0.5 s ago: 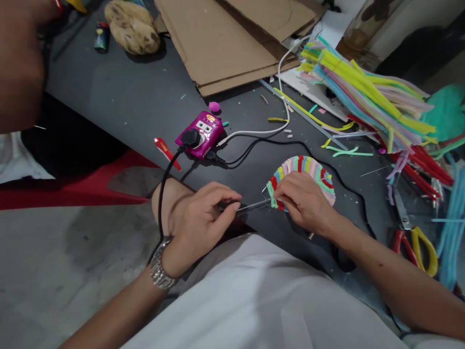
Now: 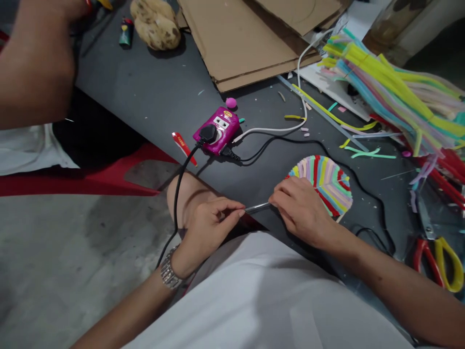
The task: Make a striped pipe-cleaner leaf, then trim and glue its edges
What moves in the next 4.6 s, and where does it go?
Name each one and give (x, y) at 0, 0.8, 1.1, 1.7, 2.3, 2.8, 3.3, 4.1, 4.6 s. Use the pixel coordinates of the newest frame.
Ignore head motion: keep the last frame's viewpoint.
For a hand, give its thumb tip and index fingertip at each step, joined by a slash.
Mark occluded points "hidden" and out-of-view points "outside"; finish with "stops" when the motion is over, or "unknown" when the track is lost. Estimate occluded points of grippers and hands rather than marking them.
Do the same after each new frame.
thin metal wire: (258, 207) (260, 207) (261, 207) (261, 206) (262, 207) (262, 207) (266, 206) (281, 200) (283, 199)
left hand: (243, 210)/(246, 210) (251, 209)/(249, 216) (253, 211)/(249, 217) (255, 215)/(249, 209) (255, 216)/(252, 216) (255, 214)/(251, 214) (256, 210)/(257, 210) (267, 203)/(268, 210) (267, 202)/(269, 206)
right hand: (279, 200)/(274, 209) (280, 200)/(274, 209) (282, 200)/(276, 209) (282, 200)/(276, 209) (283, 201)/(277, 209) (283, 202)/(276, 210) (282, 201)/(275, 208) (298, 196)/(292, 202) (305, 194)/(302, 199)

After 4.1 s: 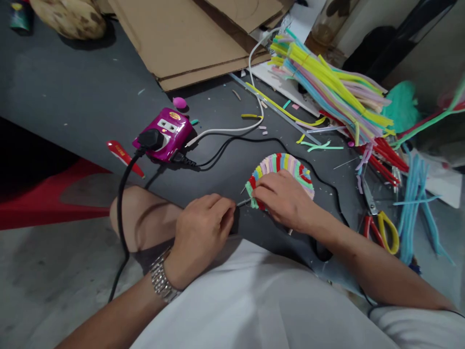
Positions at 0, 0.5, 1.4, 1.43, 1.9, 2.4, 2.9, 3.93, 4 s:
thin metal wire: (244, 202) (247, 200) (249, 200) (249, 200) (252, 198) (252, 198) (257, 194) (251, 198) (251, 197)
left hand: (229, 208)/(232, 215) (229, 206)/(233, 210) (228, 207)/(233, 209) (229, 207)/(233, 210) (229, 206)/(241, 206) stops
right hand: (260, 195)/(257, 201) (267, 192)/(265, 197) (269, 193)/(267, 199) (270, 193)/(268, 198) (271, 189)/(266, 197) (275, 192)/(268, 200) (279, 187)/(269, 191) (269, 211)/(261, 194) (269, 211)/(261, 195)

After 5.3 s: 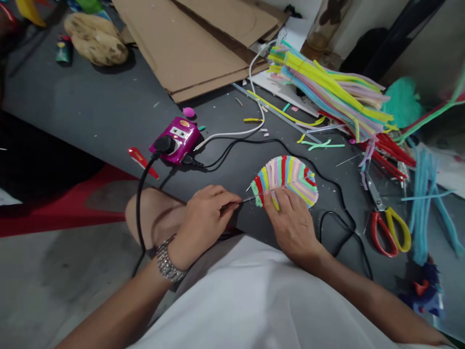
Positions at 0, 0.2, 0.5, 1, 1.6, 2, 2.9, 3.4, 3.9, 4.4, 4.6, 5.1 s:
thin metal wire: (251, 199) (254, 197) (254, 198) (252, 198) (239, 201) (243, 201) (240, 201) (251, 199) (254, 197) (252, 197) stops
left hand: (236, 202)/(241, 203) (236, 202)/(241, 203) (235, 202)/(240, 203) (235, 202)/(240, 203) (216, 200)/(223, 201) (223, 205)/(229, 204) (218, 207)/(223, 208) (241, 203)/(244, 201) (243, 200)/(247, 202) stops
right hand: (274, 208)/(265, 193) (277, 207)/(267, 191) (279, 207)/(269, 191) (277, 209)/(267, 193) (277, 209)/(266, 194) (277, 208)/(266, 194) (276, 208)/(265, 193) (276, 208)/(266, 193) (276, 207)/(267, 192) (276, 207)/(267, 193) (276, 207)/(268, 195) (253, 200)/(254, 209)

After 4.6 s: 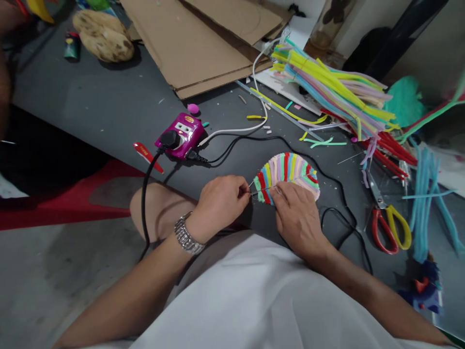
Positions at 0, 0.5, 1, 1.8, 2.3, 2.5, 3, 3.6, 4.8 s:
thin metal wire: (254, 193) (252, 194) (252, 194) (252, 193) (254, 194) (256, 192) (254, 193) (255, 192) (244, 191)
left hand: (245, 194)/(247, 197) (246, 194)/(247, 196) (246, 194)/(247, 196) (245, 194)/(247, 198) (246, 194)/(247, 198) (246, 194)/(247, 199) (246, 195)/(247, 198) (247, 194)/(246, 199) (242, 193)/(243, 188)
right hand: (278, 203)/(270, 191) (255, 196)/(256, 205) (257, 197)/(256, 207) (258, 201)/(254, 204) (267, 205)/(257, 198) (270, 197)/(262, 194) (264, 189)/(261, 194) (273, 178)/(270, 185) (260, 183)/(256, 189)

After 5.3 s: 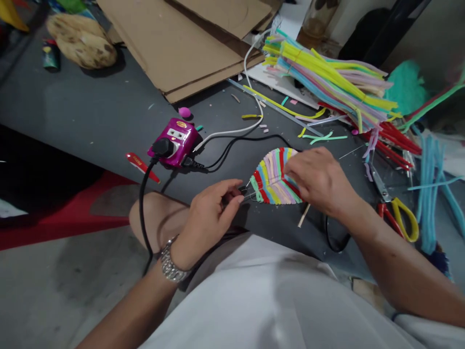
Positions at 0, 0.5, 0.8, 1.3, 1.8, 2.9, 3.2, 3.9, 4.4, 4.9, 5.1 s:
thin metal wire: (247, 197) (257, 221) (257, 221) (257, 221) (257, 221) (257, 221) (257, 221) (256, 222) (261, 212) (260, 210) (259, 209)
left hand: (238, 195)/(241, 182) (244, 187)/(244, 190) (247, 187)/(244, 191) (246, 187)/(245, 191) (248, 187)/(248, 185) (248, 197)/(248, 192) (253, 211)/(257, 205) (245, 222)/(252, 226) (239, 216)/(244, 221) stops
right hand: (292, 173)/(285, 181) (278, 210)/(267, 213) (276, 211)/(267, 213) (275, 210)/(268, 213) (274, 209)/(268, 213) (275, 209)/(268, 212) (276, 208)/(268, 212) (270, 219)/(261, 219) (288, 200)/(284, 197) (286, 203)/(280, 197) (282, 206)/(275, 201)

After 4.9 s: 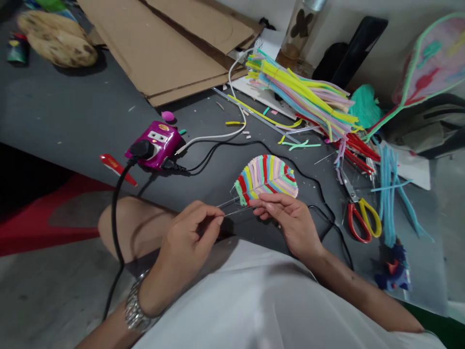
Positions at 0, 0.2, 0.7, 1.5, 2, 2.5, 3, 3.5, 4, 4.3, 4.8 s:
thin metal wire: (240, 210) (239, 209) (241, 212) (243, 222) (234, 220) (222, 202) (226, 202) (230, 200) stops
left hand: (220, 216)/(223, 219) (220, 216)/(223, 221) (222, 219)/(226, 223) (226, 225)/(226, 234) (215, 223)/(220, 230) (193, 212)/(198, 205) (199, 214)/(204, 214) (201, 211)/(205, 209) stops
right hand: (264, 203)/(259, 199) (260, 206)/(255, 203) (260, 204)/(261, 204) (266, 217)/(259, 224) (257, 213)/(254, 222) (260, 190)/(255, 197) (257, 188)/(254, 195) (261, 188)/(256, 196) (260, 189)/(256, 198) (257, 188)/(256, 198) (260, 193)/(252, 195)

